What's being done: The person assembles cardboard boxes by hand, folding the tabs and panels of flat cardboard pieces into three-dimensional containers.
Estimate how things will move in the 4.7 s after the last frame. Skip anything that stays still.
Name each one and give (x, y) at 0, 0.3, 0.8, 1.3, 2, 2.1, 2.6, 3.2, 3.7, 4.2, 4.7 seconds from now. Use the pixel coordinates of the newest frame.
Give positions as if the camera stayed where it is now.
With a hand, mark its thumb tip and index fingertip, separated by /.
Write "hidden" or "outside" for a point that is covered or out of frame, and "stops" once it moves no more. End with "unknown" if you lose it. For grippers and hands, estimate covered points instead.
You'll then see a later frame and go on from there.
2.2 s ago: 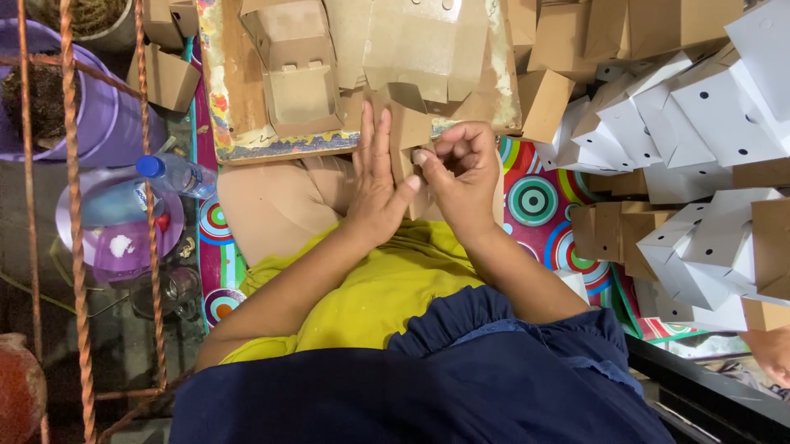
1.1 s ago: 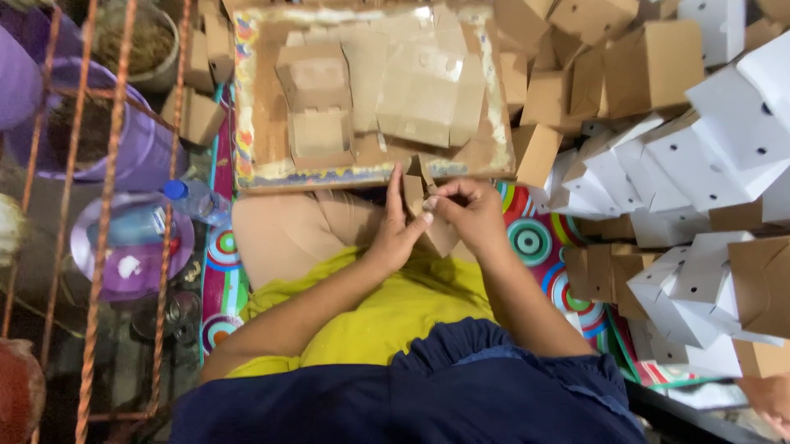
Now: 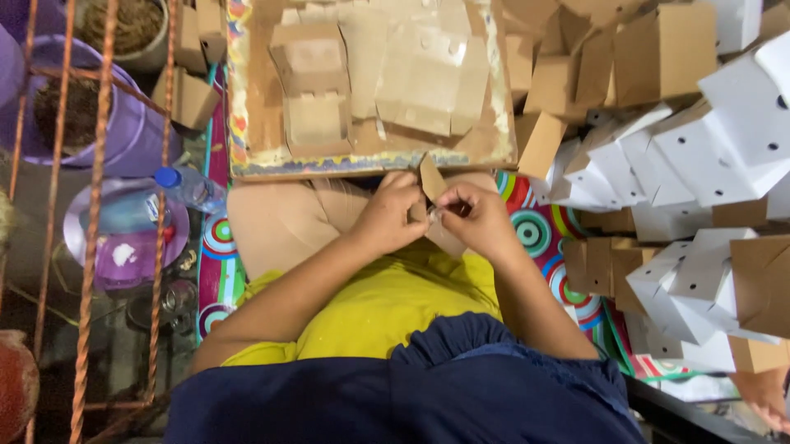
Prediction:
brown cardboard box blank: (436, 210) (428, 200) (436, 212) (433, 227) (430, 242) (430, 242) (427, 243) (428, 249) (431, 252) (426, 242) (428, 242)
left hand: (426, 219)/(415, 214) (427, 212)/(412, 214) (426, 216)/(421, 214) (425, 218)/(418, 212) (422, 233)/(421, 226) (422, 233)/(420, 226) (410, 203)/(411, 223) (395, 253)/(424, 227) (410, 283)/(414, 238) (411, 252)/(410, 253) (413, 245)/(410, 247)
right hand: (439, 215)/(439, 202) (447, 215)/(445, 202) (444, 212)/(437, 203) (443, 213)/(441, 206) (438, 228)/(437, 223) (441, 229)/(438, 225) (436, 239)/(437, 232) (438, 230)/(437, 221) (440, 219)/(441, 211) (459, 220)/(464, 212) (465, 211)/(466, 208)

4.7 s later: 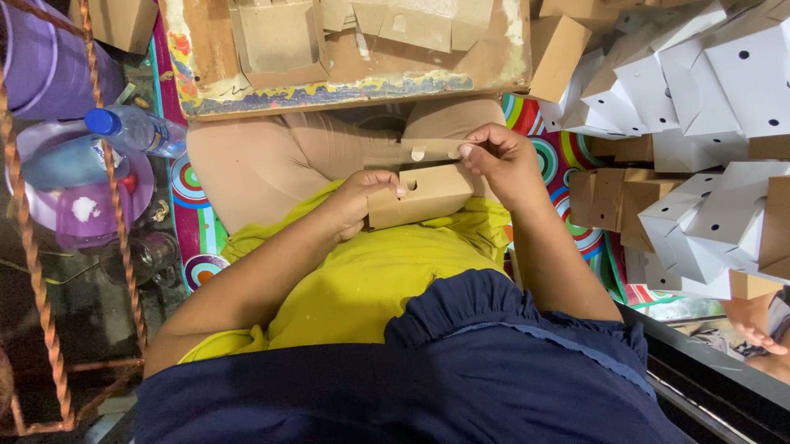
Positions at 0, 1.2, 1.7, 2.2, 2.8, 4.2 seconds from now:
brown cardboard box blank: (420, 187) (410, 165) (405, 158) (401, 137) (395, 123) (390, 181)
left hand: (402, 191)/(399, 194) (401, 197)/(391, 165) (390, 205)/(386, 175) (382, 169)/(371, 154) (365, 153)/(357, 147) (383, 150)/(389, 123)
right hand: (462, 150)/(464, 146) (493, 153)/(483, 113) (447, 211)/(503, 90) (405, 227)/(471, 122) (447, 184)/(472, 91) (419, 232)/(394, 138)

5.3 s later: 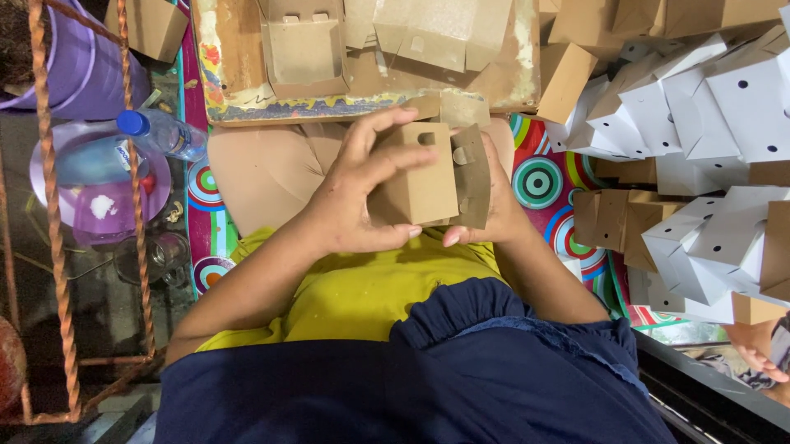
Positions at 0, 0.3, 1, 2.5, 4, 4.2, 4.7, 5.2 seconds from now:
left hand: (412, 223)/(432, 157) (421, 220)/(431, 165) (436, 225)/(427, 166) (448, 221)/(469, 154) (452, 227)/(464, 155) (453, 225)/(466, 154) (462, 232)/(461, 154) (460, 229)/(455, 148)
right hand: (452, 241)/(453, 135) (447, 242)/(450, 134) (430, 238)/(445, 135) (457, 169)/(462, 177) (457, 172)/(462, 177) (452, 172)/(455, 177) (454, 175)/(455, 176) (454, 180)/(456, 175)

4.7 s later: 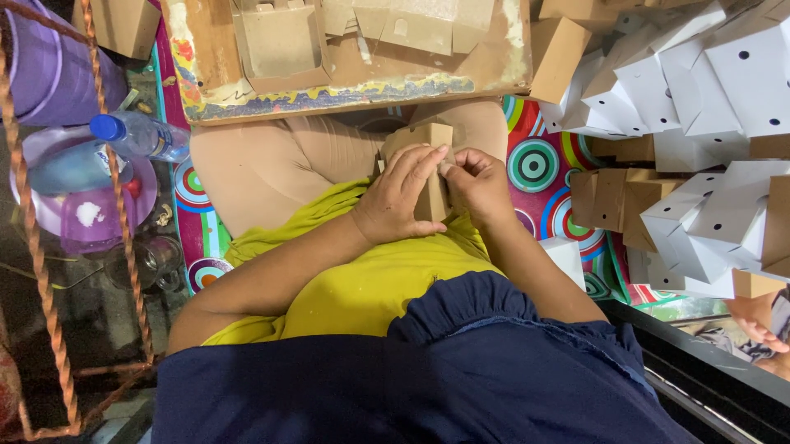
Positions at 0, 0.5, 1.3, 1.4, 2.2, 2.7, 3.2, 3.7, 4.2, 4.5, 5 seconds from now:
brown cardboard box blank: (423, 164) (423, 164) (458, 156) (473, 152) (424, 178) (419, 183) (416, 160) (421, 154) (426, 166) (428, 172) (426, 186)
left hand: (452, 227)/(445, 149) (449, 225)/(439, 143) (426, 205)/(394, 128) (428, 217)/(399, 133) (416, 138)/(404, 125) (391, 104)/(405, 106) (331, 97)/(393, 110) (433, 215)/(420, 107) (439, 227)/(453, 141) (434, 221)/(430, 154) (374, 152)/(390, 112)
right hand: (442, 169)/(443, 170) (442, 173)/(444, 168) (515, 146)/(515, 147) (517, 147)/(518, 151) (424, 190)/(426, 142) (425, 211)/(421, 129) (445, 204)/(439, 134) (455, 160)/(463, 182) (468, 165)/(469, 191) (469, 165)/(476, 187) (494, 176)/(496, 178)

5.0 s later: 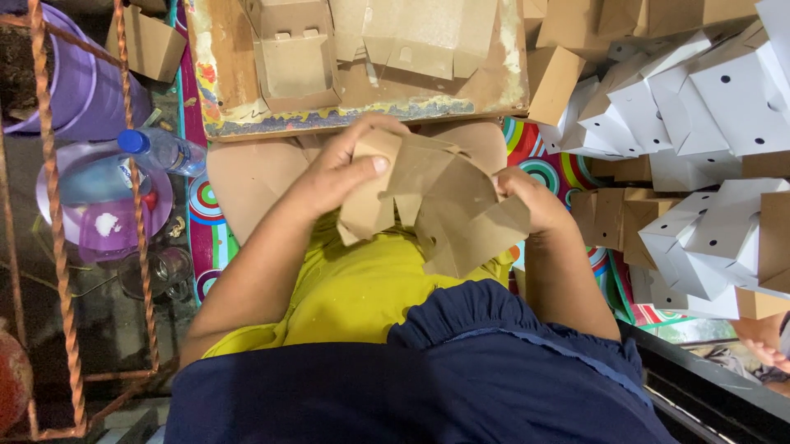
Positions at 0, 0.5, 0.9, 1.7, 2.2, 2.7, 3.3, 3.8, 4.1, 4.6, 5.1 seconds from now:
brown cardboard box blank: (432, 197) (421, 179) (427, 195) (418, 213) (455, 180) (512, 38) outside outside outside outside outside
brown cardboard clamshell box: (296, 44) (296, 44) (296, 44) (296, 44) (296, 44) (296, 44) (232, 75) (403, 195) (466, 214) (437, 185) (365, 217)
left hand: (384, 164)/(399, 127) (368, 138)/(367, 125) (393, 175)/(407, 167) (433, 183)/(425, 184) (392, 239)/(406, 122) (271, 73)/(197, 26) (188, 128)/(177, 103) (296, 109)/(325, 124) (357, 87)/(361, 95) (343, 97)/(315, 7) (340, 276)/(365, 180)
right hand: (497, 190)/(499, 192) (510, 176)/(493, 127) (476, 162)/(468, 160) (458, 165)/(450, 168) (523, 136)/(517, 140) (580, 79)/(581, 88) (425, 101)/(421, 95) (453, 170)/(449, 138) (472, 188)/(468, 184) (490, 174)/(490, 136) (379, 214)/(370, 171)

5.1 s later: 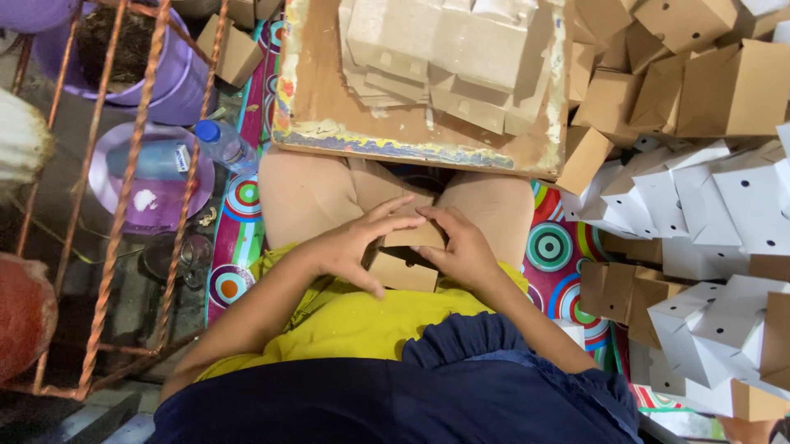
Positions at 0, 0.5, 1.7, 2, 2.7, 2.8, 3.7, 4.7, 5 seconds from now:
brown cardboard box blank: (438, 39) (438, 39) (438, 39) (438, 39) (447, 63) (443, 65) (421, 88) hidden hidden
stack of flat cardboard blanks: (438, 64) (438, 64) (438, 64) (438, 64) (442, 76) (437, 76) (413, 98) (456, 124) (458, 125)
left hand: (383, 303)/(420, 220) (381, 276)/(407, 215) (297, 40)/(261, 17) (378, 36)/outside (372, 103)/(358, 97) (374, 116)/(353, 91) (359, 104)/(333, 77) (387, 124)/(374, 87) (374, 112)/(366, 91)
right hand: (418, 252)/(419, 211) (462, 241)/(447, 203) (490, 229)/(473, 221) (490, 222)/(473, 211) (535, 90)/(548, 86) (539, 81)/(555, 69) (499, 115)/(517, 88) (557, 150)/(549, 107) (551, 138)/(550, 131)

